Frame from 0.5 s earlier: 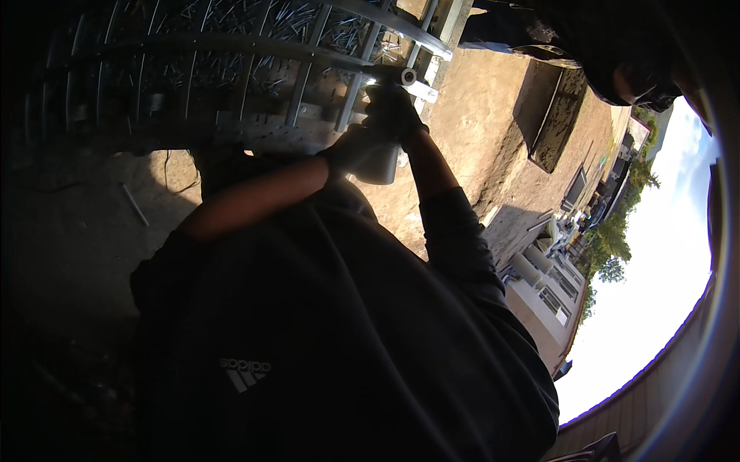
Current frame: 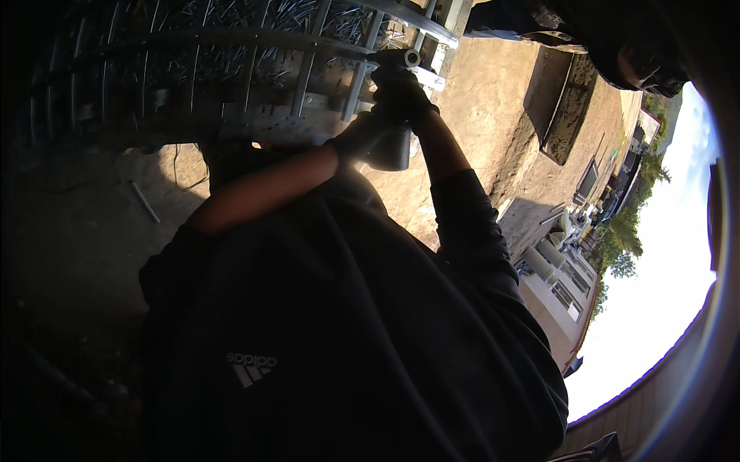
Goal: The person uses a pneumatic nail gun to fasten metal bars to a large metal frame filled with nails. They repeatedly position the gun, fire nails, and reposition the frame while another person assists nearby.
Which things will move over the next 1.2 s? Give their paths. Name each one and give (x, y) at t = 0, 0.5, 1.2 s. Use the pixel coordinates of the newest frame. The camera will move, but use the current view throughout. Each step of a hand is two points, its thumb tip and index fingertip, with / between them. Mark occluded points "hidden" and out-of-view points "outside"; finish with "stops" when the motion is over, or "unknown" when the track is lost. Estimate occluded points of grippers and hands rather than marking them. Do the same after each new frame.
black pneumatic nail gun: (392, 111) (394, 110) (453, 145)
left hand: (411, 119)/(403, 119) (409, 116)/(405, 121) (279, 134)/(279, 135)
right hand: (377, 97)/(375, 85) (374, 101)/(371, 78) (449, 112)/(442, 109)

